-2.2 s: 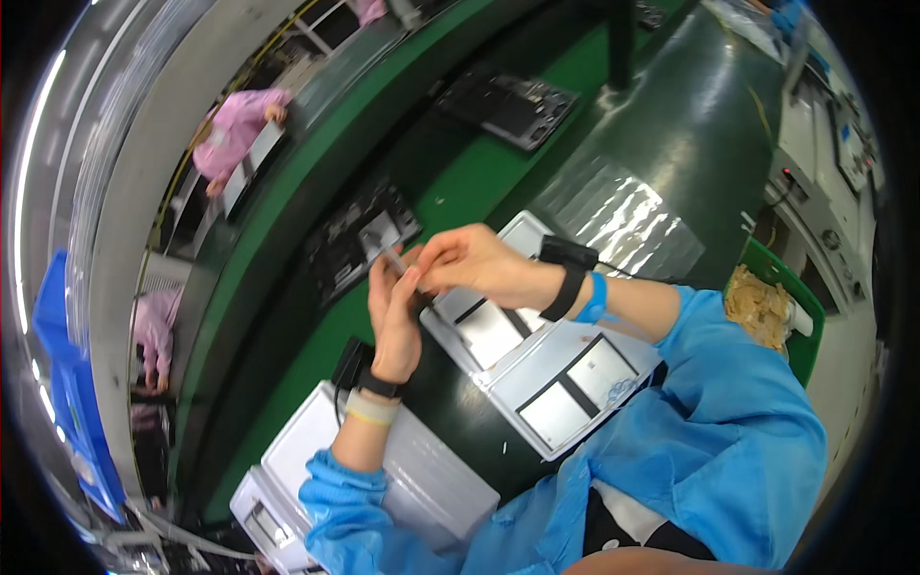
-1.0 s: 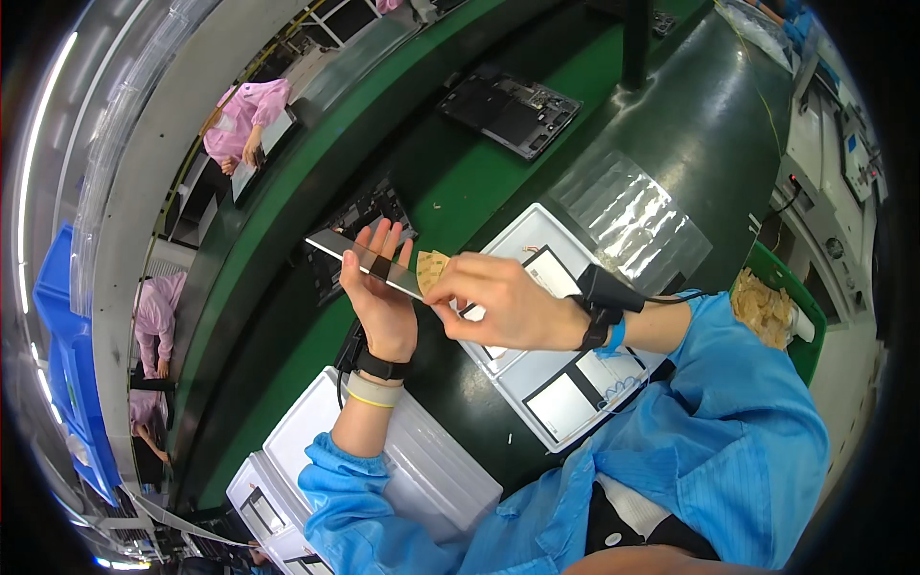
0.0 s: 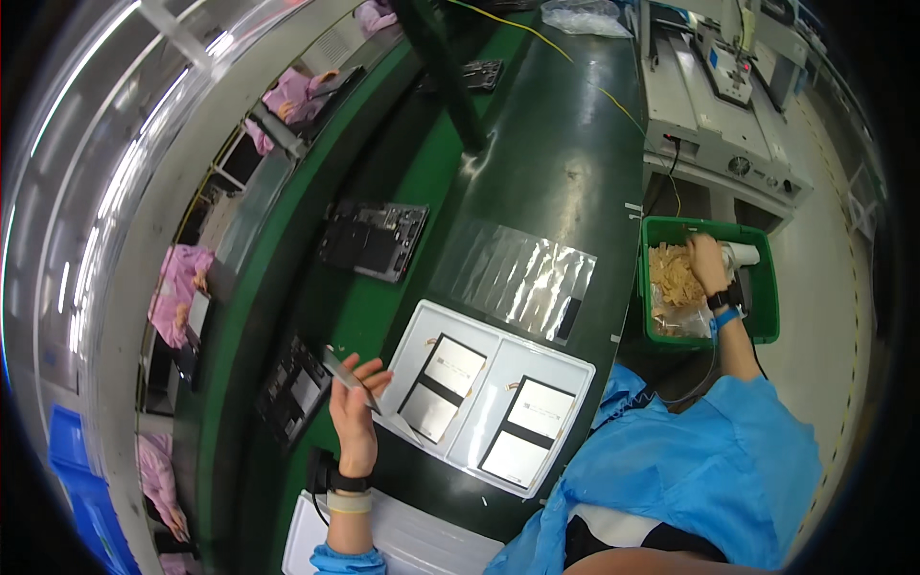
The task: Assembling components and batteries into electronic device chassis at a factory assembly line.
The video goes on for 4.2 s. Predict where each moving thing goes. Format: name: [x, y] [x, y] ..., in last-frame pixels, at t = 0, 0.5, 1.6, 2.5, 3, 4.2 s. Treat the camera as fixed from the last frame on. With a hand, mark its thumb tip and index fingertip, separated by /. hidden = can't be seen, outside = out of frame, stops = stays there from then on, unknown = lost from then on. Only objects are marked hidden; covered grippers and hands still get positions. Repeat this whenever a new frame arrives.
flat black and silver battery: [352, 381] [380, 292] [383, 215] [363, 242] [355, 268] [347, 346]
black tablet chassis: [372, 239] [372, 239] [337, 325] [359, 302] [355, 311] [343, 344]
left hand: [357, 386]/[358, 355] [399, 315]/[354, 261] [303, 340]/[285, 339] [375, 305]/[369, 312] [351, 310]/[334, 303] [354, 390]/[316, 353]
right hand: [690, 243]/[692, 241] [375, 254]/[377, 240] [400, 175]/[401, 167] [373, 197]/[372, 196] [364, 226]/[362, 226] [375, 334]/[343, 300]

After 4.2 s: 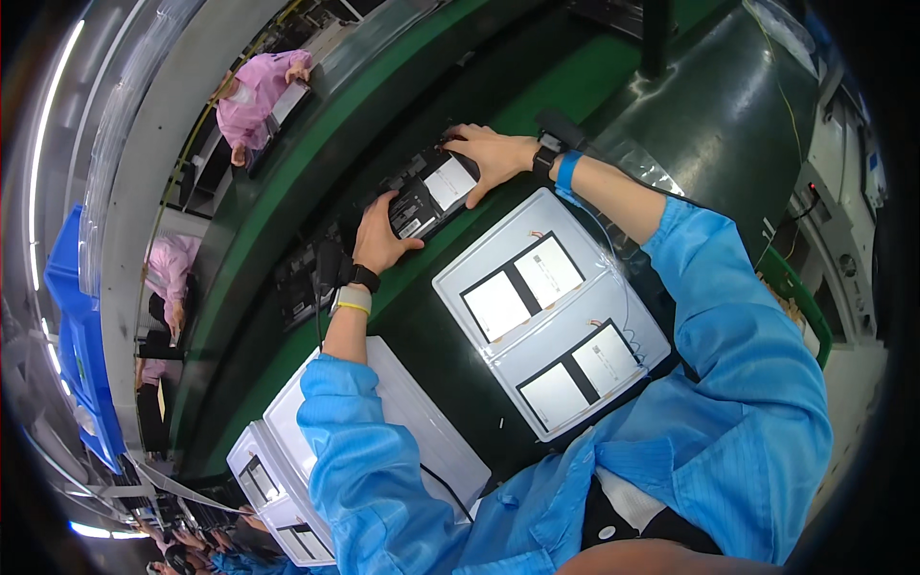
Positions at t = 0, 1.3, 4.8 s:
flat black and silver battery: [433, 197] [402, 221] [337, 291]
black tablet chassis: [428, 194] [406, 212] [337, 281]
left hand: [419, 245]/[395, 192] [427, 259]/[384, 212] outside
right hand: [470, 197]/[449, 149] [434, 240]/[411, 202] unknown

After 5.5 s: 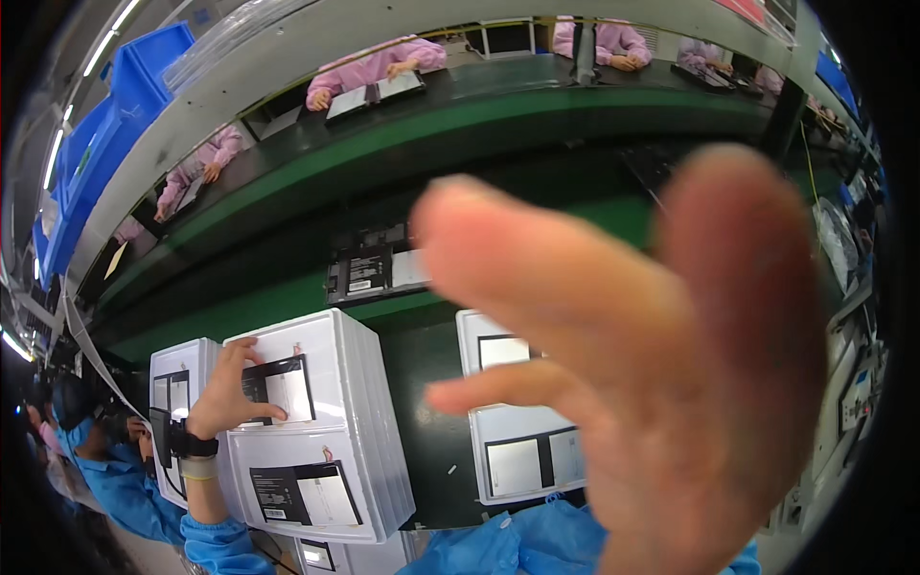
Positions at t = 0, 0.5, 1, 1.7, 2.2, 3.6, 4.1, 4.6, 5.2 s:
flat black and silver battery: [270, 391] [231, 370] [446, 300] [457, 289] [419, 285] [454, 300] [630, 376] [661, 341] [614, 310]
tan adhesive backing strips: hidden hidden hidden hidden [493, 252] [811, 338] [734, 450] hidden hidden
left hand: [282, 421]/[254, 367] [254, 385]/[221, 347] [464, 292]/[451, 269] [491, 304]/[448, 249] [424, 261]/[420, 249] [470, 282]/[502, 274] [639, 416]/[639, 362] [641, 366]/[684, 303] [588, 207]/[583, 187]
right hand: outside/[653, 155] [657, 356]/[649, 316] [504, 268]/[499, 262] [486, 299]/[482, 294] [502, 273]/[501, 265] [813, 351]/[815, 337] [740, 456]/[740, 457] [724, 333]/[725, 321] [657, 312]/[660, 305]

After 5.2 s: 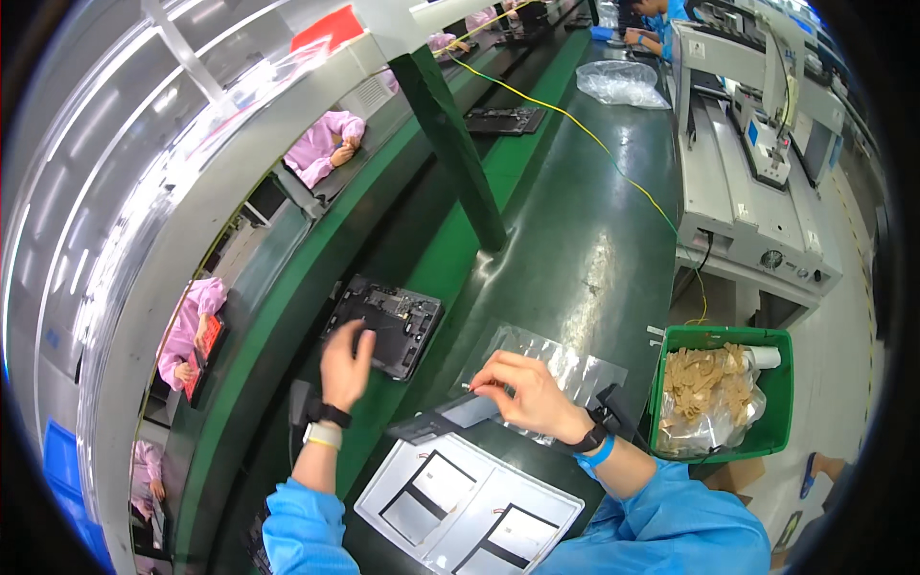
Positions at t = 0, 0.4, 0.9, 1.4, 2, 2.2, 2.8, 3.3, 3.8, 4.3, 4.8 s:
flat black and silver battery: [448, 417] [441, 417] [435, 428] [385, 326] [353, 402] [354, 404] [353, 414] [353, 419] [344, 433] [298, 494] [298, 494]
black tablet chassis: [384, 328] [385, 338] [366, 372] [359, 385] [349, 401] [351, 401] [342, 410] [340, 413] [333, 423] [294, 485] [294, 485]
left hand: [372, 341]/[360, 325] [348, 336]/[327, 338] [360, 395]/[338, 407] [369, 383]/[370, 384] [345, 453]/[310, 402] [359, 448]/[321, 397] [357, 451]/[328, 405] [361, 454]/[333, 415] [365, 465]/[346, 439] outside outside
right hand: [483, 388]/[479, 382] [484, 404]/[478, 397] [483, 390]/[477, 389] [421, 270]/[421, 269] [367, 351]/[369, 349] [365, 357]/[368, 353] [386, 409]/[369, 365] [385, 422]/[362, 373] [380, 431]/[355, 397] [362, 449]/[329, 423] [358, 444]/[321, 428]

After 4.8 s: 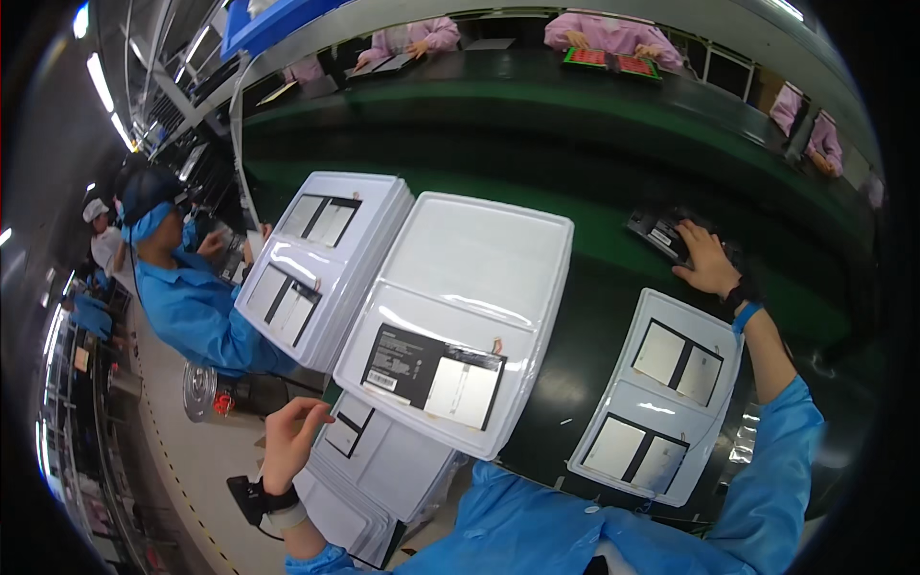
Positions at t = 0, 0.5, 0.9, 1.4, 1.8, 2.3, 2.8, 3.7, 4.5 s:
flat black and silver battery: [433, 377] [441, 381] [545, 298] [659, 279] [655, 272] [640, 265] [622, 250] [613, 237] [748, 436]
tan adhesive backing strips: hidden hidden hidden [689, 266] [678, 302] [666, 290] [654, 278] [801, 413] hidden
left hand: [325, 410]/[327, 405] [432, 415]/[423, 342] [552, 325]/[529, 264] [668, 274]/[662, 256] [663, 285]/[651, 253] [658, 269]/[640, 239] [631, 231]/[628, 221] [593, 193]/[651, 235] [715, 451]/[769, 409]
right hand: [680, 271]/[681, 228] [613, 297]/[600, 244] [630, 334]/[634, 287] [699, 275]/[699, 269] [681, 293]/[680, 285] [662, 305]/[667, 291] [669, 302]/[673, 290] [793, 449]/[803, 444] [778, 453]/[783, 437]

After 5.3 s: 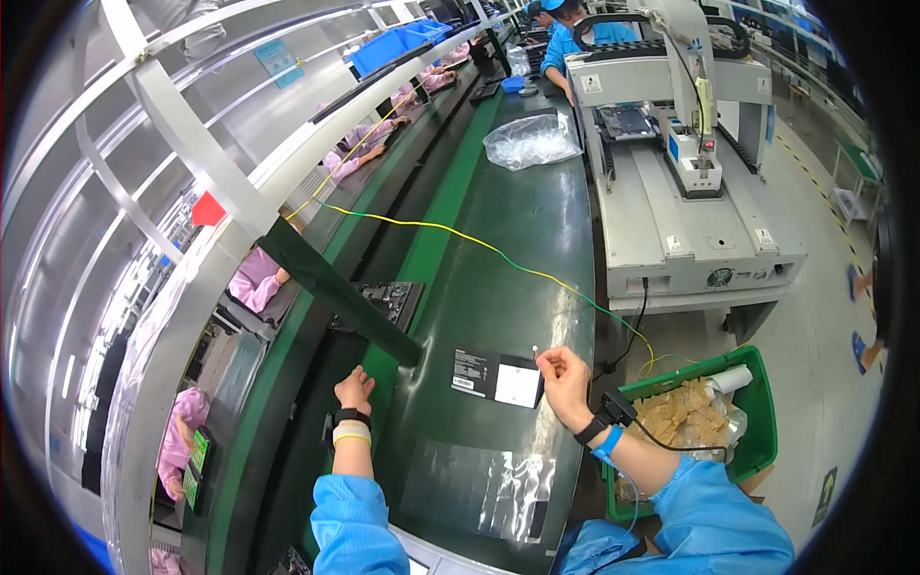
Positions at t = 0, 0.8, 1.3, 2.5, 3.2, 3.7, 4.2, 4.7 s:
flat black and silver battery: [497, 378] [496, 384] [503, 375] [318, 409] [321, 422] [316, 472] [319, 480] [323, 485]
black tablet chassis: [378, 306] [369, 318] [330, 451] [317, 452] [315, 463] [305, 473] stops
left hand: [359, 363]/[362, 369] [365, 333]/[371, 332] [348, 423]/[362, 424] [344, 458]/[333, 454] [340, 472]/[334, 467] [313, 497]/[292, 482] [332, 519]/[290, 485] [332, 522]/[298, 490]
right hand: [538, 359]/[541, 361] [539, 366]/[544, 367] [544, 352]/[549, 356] [333, 368]/[335, 367] [323, 382]/[326, 380] [312, 434]/[315, 430] [312, 446]/[312, 440] [352, 480]/[314, 445]

